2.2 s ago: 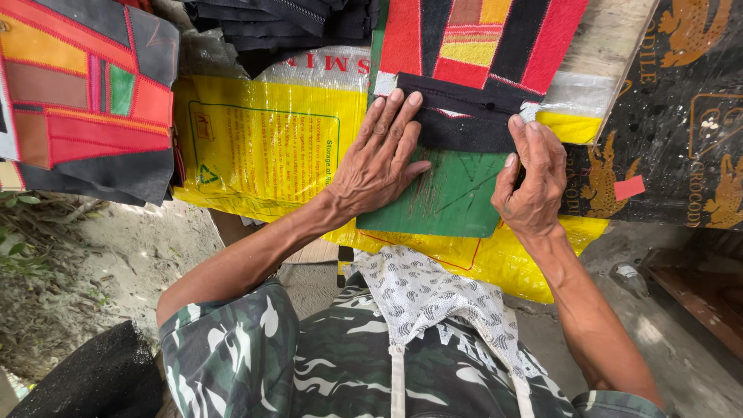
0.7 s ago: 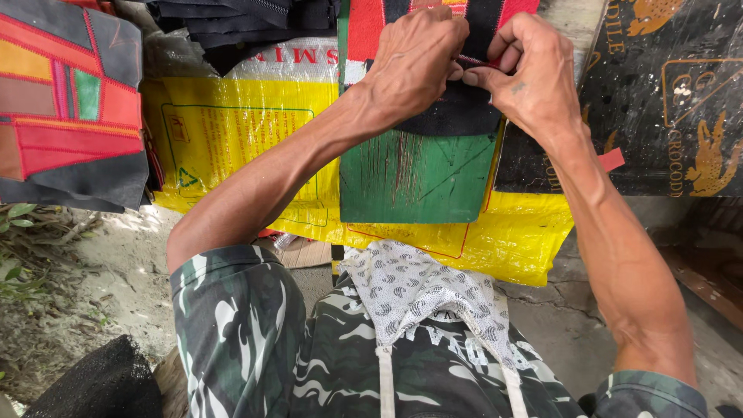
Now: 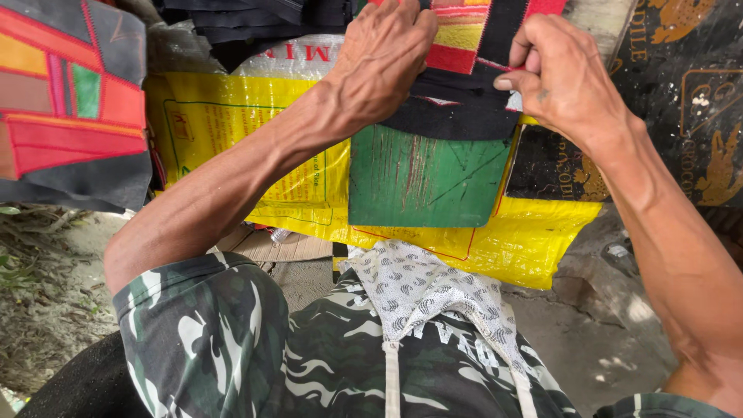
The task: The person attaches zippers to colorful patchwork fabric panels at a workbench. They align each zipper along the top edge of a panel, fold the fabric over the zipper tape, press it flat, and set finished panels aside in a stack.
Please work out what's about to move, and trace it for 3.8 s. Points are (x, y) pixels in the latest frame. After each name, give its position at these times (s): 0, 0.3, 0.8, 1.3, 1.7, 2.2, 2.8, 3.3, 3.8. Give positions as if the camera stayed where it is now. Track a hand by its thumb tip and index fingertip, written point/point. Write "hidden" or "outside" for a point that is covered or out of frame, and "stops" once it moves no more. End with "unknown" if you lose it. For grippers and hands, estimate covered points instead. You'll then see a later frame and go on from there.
red patchwork panel with black stripes and white zipper trim: (459, 41) (457, 33) (456, 30) (477, 22) (456, 28) (453, 29) (454, 23) outside outside
left hand: (416, 52)/(416, 36) (388, 59)/(383, 29) (393, 61)/(382, 30) (468, 71)/(465, 35) (389, 56)/(373, 40) (407, 79)/(390, 43) (388, 55)/(366, 27) outside (205, 96)/(182, 83)
right hand: (512, 79)/(528, 64) (524, 76)/(526, 61) (508, 88)/(525, 69) (504, 92)/(525, 68) (506, 87)/(523, 66) (494, 107)/(524, 71) (503, 83)/(524, 67) (506, 68)/(548, 19) (570, 21)/outside

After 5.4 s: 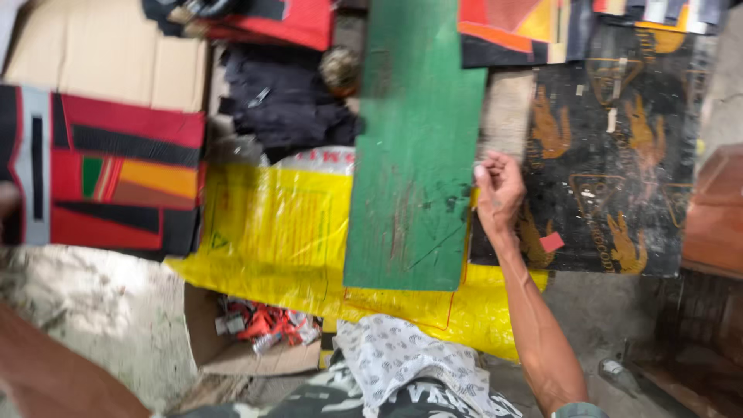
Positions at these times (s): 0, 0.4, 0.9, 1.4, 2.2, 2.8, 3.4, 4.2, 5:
red patchwork panel with black stripes and white zipper trim: (99, 172) (125, 179) stops
orange, red and black patchwork panel with cream slot trim: (520, 26) (520, 26) outside outside (564, 165) (547, 147) (574, 145) stops
black zipper: (579, 29) (579, 29) outside (593, 4) (605, 174) (388, 184) (421, 184) (431, 186) (429, 187)
left hand: (59, 205)/(41, 195) (381, 156)/(382, 145) (478, 56)/(460, 17) (498, 65)/(521, 19) (529, 207)/(541, 162) (383, 179)/(382, 173) (398, 182)/(375, 154) (421, 207)/(425, 200) (427, 187)/(418, 179)
right hand: (481, 167)/(490, 154) (561, 106)/(559, 106) (565, 39)/(592, 27) (590, 56)/(613, 39) (612, 163)/(617, 149) (498, 198)/(509, 166) (452, 200)/(460, 180) (448, 200)/(454, 180) (459, 192)/(466, 172)

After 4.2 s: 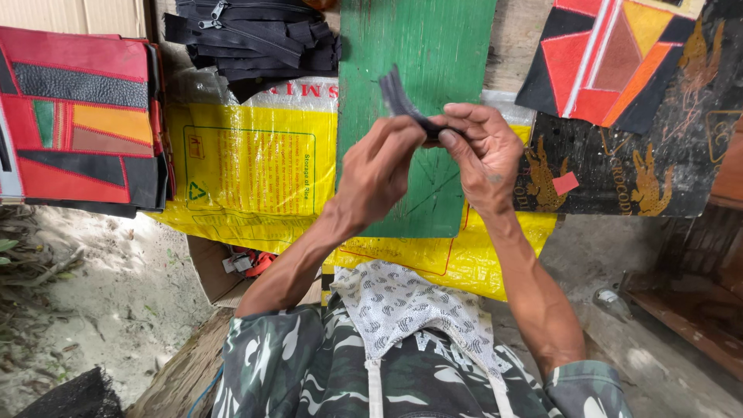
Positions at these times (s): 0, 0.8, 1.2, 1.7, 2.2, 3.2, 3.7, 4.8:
black zipper: (418, 118) (423, 121) (421, 121) (419, 121) (400, 122) (407, 120) stops
left hand: (412, 145)/(416, 135) (423, 119)/(413, 109) (422, 116)/(412, 104) (418, 117)/(408, 105) (372, 118)/(358, 98) (395, 118)/(404, 106) (402, 120)/(407, 108) (365, 111)/(380, 98)
right hand: (445, 135)/(453, 110) (460, 124)/(469, 99) (454, 123)/(453, 107) (433, 127)/(434, 107) (427, 127)/(431, 109) (428, 124)/(434, 106) (426, 126)/(432, 108) (536, 115)/(567, 86)

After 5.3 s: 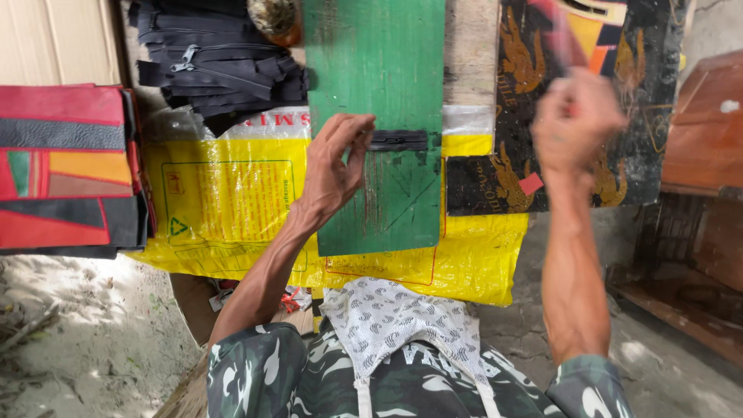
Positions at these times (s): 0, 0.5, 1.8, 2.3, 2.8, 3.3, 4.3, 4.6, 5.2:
orange, red and black patchwork panel with cream slot trim: (580, 41) (466, 108) (383, 221) (381, 221) (381, 221) (378, 220) (382, 173) stops
left hand: (368, 137)/(371, 115) (417, 127)/(420, 105) (337, 214)/(334, 210) (339, 211)/(326, 223) (338, 212)/(317, 228) (343, 215)/(333, 214) (356, 166)/(341, 148) (356, 168)/(339, 158) (356, 166)/(341, 150)
right hand: (567, 90)/(562, 85) (581, 156)/(561, 127) (433, 208)/(439, 187) (432, 201)/(438, 181) (431, 203)/(437, 183) (434, 205)/(440, 184) (432, 139)/(449, 126) stops

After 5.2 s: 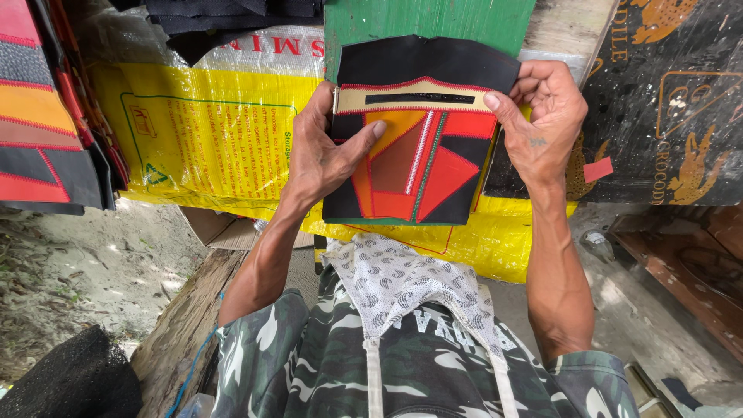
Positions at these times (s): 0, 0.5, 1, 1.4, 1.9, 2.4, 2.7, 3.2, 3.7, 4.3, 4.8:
black zipper: (420, 99) (420, 99) (420, 98) (420, 98) (421, 97) (419, 99) (415, 97) (410, 95) (406, 92) stops
left hand: (382, 125)/(364, 99) (370, 107)/(344, 122) (369, 101)/(339, 124) (369, 100)/(338, 124) (365, 100)/(351, 120) (354, 97)/(366, 75) (342, 88)/(343, 74) (325, 92)/(330, 73) (336, 88)/(335, 48) (337, 92)/(339, 42) (335, 85)/(335, 38)
right hand: (486, 92)/(514, 75) (483, 93)/(518, 65) (470, 99)/(480, 97) (466, 103)/(474, 95) (466, 103)/(468, 92) (466, 102)/(465, 95) (454, 101)/(456, 91) (452, 102)/(450, 90) (452, 99)/(446, 83) (459, 106)/(434, 81) (439, 103)/(432, 79)

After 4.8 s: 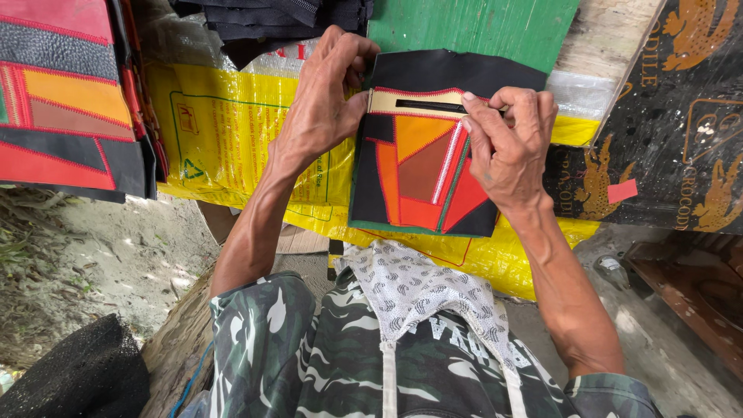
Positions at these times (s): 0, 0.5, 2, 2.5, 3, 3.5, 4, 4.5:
black zipper: (435, 106) (432, 105) (428, 104) (415, 104) (414, 104) (406, 102) (404, 102) (400, 101)
left hand: (369, 96)/(374, 53) (371, 99)/(378, 50) (364, 97)/(375, 48) (365, 96)/(374, 49) (365, 97)/(373, 49) (366, 96)/(374, 48) (368, 95)/(376, 47) (382, 108)/(386, 93)
right hand: (468, 118)/(464, 96) (469, 120)/(451, 101) (434, 112)/(443, 102) (434, 113)/(423, 99) (435, 113)/(422, 97) (417, 108)/(409, 97) (407, 111)/(406, 94) (413, 108)/(403, 92)

